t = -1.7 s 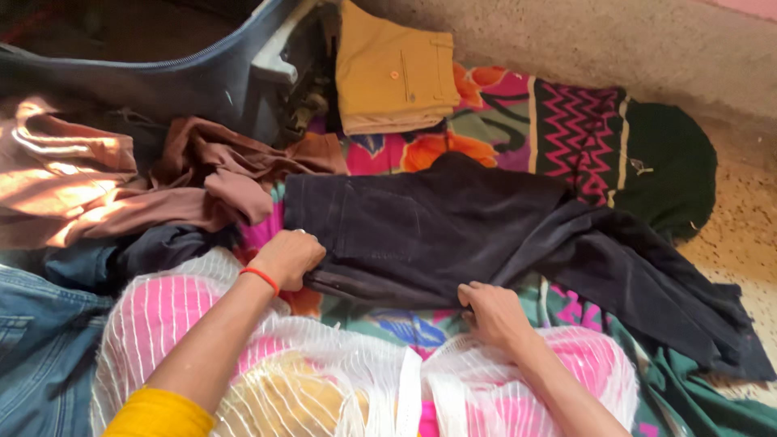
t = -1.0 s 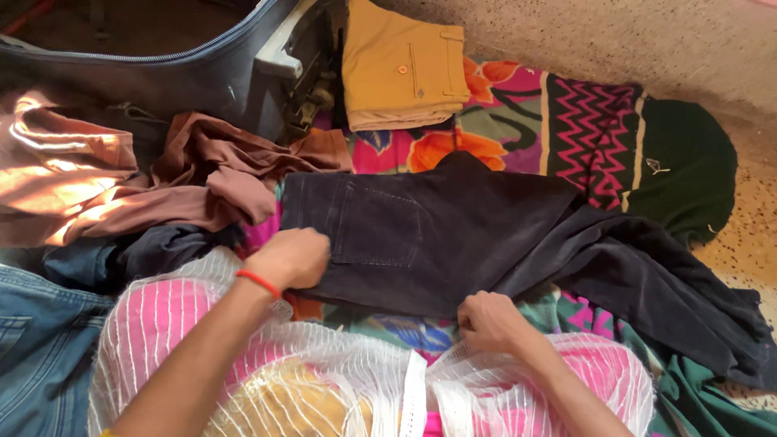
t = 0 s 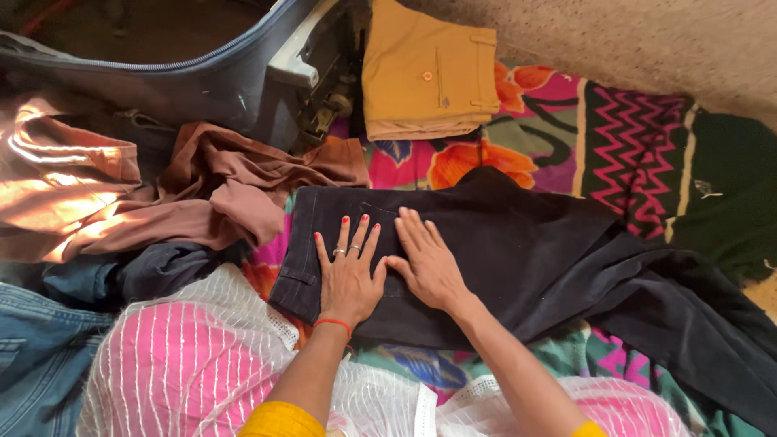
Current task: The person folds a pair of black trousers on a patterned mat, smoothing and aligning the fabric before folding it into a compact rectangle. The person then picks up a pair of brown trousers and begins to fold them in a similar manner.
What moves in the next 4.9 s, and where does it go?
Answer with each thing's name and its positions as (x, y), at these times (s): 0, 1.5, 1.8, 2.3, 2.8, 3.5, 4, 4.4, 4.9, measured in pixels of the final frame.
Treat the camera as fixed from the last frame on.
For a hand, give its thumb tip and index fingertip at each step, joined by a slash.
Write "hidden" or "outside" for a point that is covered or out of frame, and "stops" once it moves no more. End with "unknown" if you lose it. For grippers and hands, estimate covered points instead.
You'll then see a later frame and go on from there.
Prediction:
left hand: (383, 264)/(376, 225) (366, 244)/(346, 211) (364, 243)/(348, 211) (363, 242)/(347, 210) (361, 238)/(343, 206) (366, 251)/(357, 216) (366, 251)/(358, 216) (368, 249)/(361, 215) (408, 269)/(399, 243)
right hand: (401, 254)/(412, 217) (452, 238)/(473, 206) (370, 255)/(378, 220) (424, 229)/(439, 216) (448, 254)/(474, 226) (442, 244)/(470, 220) (447, 212)/(471, 180) (371, 259)/(383, 228) (450, 244)/(476, 219)

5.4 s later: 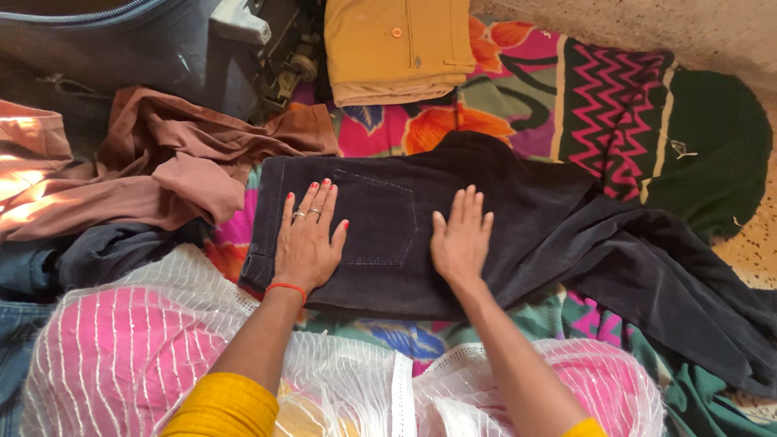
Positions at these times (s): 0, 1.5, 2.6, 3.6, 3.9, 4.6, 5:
black trousers: (516, 231) (516, 231) (516, 231) (516, 231) (529, 231) (535, 234) (494, 222)
left hand: (344, 224)/(332, 186) (423, 262)/(411, 214) (357, 229)/(350, 191) (339, 235)/(334, 201) (316, 235)/(249, 209) (371, 180)/(347, 106) (249, 85)/outside
right hand: (432, 211)/(459, 186) (436, 233)/(468, 207) (430, 185)/(465, 162) (453, 252)/(485, 226) (390, 324)/(401, 271) (439, 307)/(428, 251) (427, 268)/(414, 229)

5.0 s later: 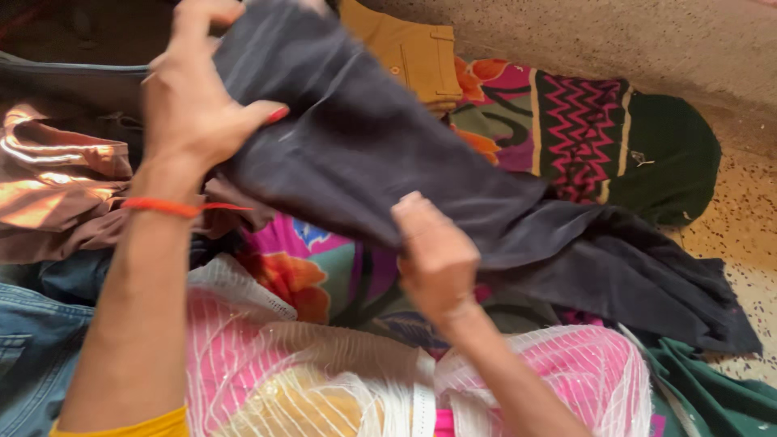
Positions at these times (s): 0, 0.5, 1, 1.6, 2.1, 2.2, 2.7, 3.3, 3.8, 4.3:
black trousers: (467, 209) (454, 234) (444, 240) (446, 223) (442, 234) (442, 233) (441, 234) (453, 237) (447, 249) (453, 251)
left hand: (280, 109)/(223, 26) (398, 281)/(393, 269) (398, 308)/(393, 284) (405, 275)/(403, 266) (408, 304)/(410, 285) (407, 305)/(409, 285) (409, 295)/(408, 287) (415, 297)/(405, 214) (415, 272)/(406, 211) (406, 261)/(399, 182)
right hand: (418, 246)/(406, 211) (393, 323)/(384, 290) (525, 266)/(519, 246) (562, 238)/(556, 221) (538, 293)/(538, 277) (517, 297)/(518, 278) (522, 291)/(519, 282) (408, 236)/(404, 210) (482, 201)/(489, 191) (435, 176)/(445, 173)

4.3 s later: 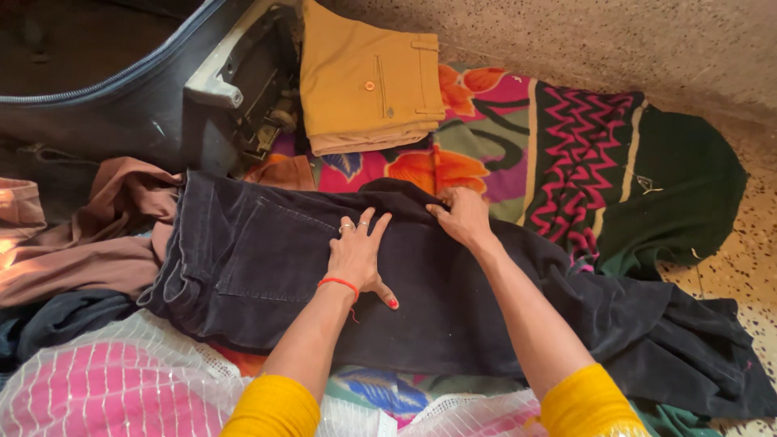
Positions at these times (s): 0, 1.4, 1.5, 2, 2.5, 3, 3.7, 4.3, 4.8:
left hand: (390, 306)/(385, 213) (391, 309)/(379, 214) (393, 309)/(379, 212) (394, 307)/(378, 213) (394, 307)/(377, 213) (388, 308)/(378, 220) (386, 308)/(379, 218) (388, 306)/(383, 210) (396, 222)/(381, 208)
right hand: (427, 204)/(440, 199) (452, 235)/(457, 235) (454, 239)/(460, 238) (478, 247)/(476, 233) (531, 252)/(538, 243) (594, 256)/(587, 243) (470, 251)/(482, 239) (450, 284)/(446, 272) (394, 264)/(397, 236)

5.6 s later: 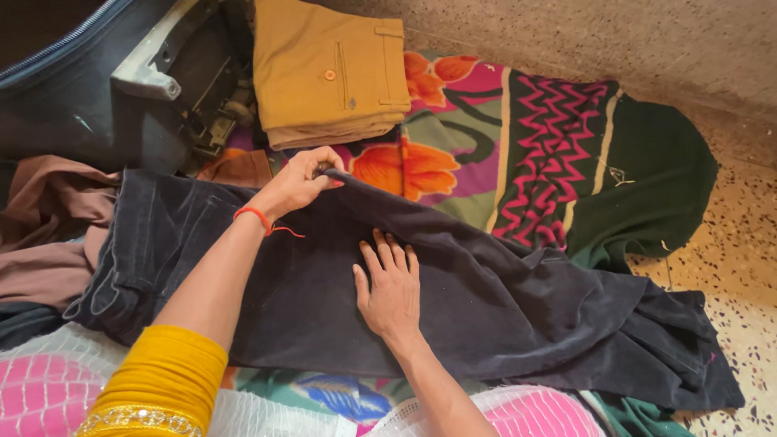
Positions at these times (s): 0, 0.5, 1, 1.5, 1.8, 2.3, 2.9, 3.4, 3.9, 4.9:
left hand: (340, 178)/(342, 173) (364, 221)/(364, 199) (377, 243)/(373, 206) (389, 241)/(370, 203) (395, 257)/(374, 204) (395, 264)/(376, 203) (420, 232)/(406, 193) (396, 238)/(385, 198) (371, 248)/(372, 211) (405, 248)/(395, 211)
right hand: (357, 268)/(365, 241) (357, 268)/(366, 231) (501, 234)/(505, 224) (508, 266)/(515, 252) (538, 241)/(559, 235) (391, 256)/(397, 229) (463, 245)/(491, 220) (465, 240)/(493, 217) (379, 241)/(391, 212) (458, 241)/(486, 214)

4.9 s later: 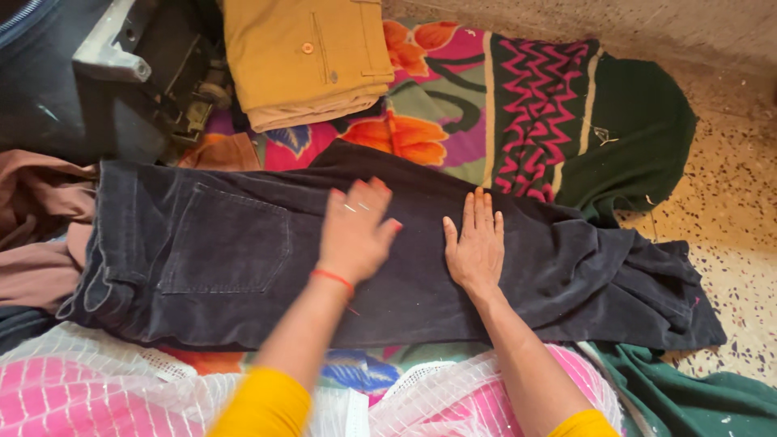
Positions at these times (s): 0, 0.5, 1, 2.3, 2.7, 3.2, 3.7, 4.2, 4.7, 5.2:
left hand: (396, 227)/(383, 190) (370, 228)/(361, 192) (351, 245)/(351, 211) (420, 313)/(403, 269) (334, 286)/(318, 245) (348, 299)/(333, 245) (325, 288)/(311, 244) (343, 306)/(336, 261) (286, 283)/(274, 287) (189, 282)/(141, 285)
right hand: (447, 218)/(474, 191) (450, 218)/(475, 191) (353, 243)/(360, 208) (444, 245)/(483, 221) (356, 300)/(374, 257) (429, 268)/(459, 242) (422, 277)/(442, 246) (432, 279)/(448, 249) (341, 342)/(344, 298) (324, 349)/(347, 306)

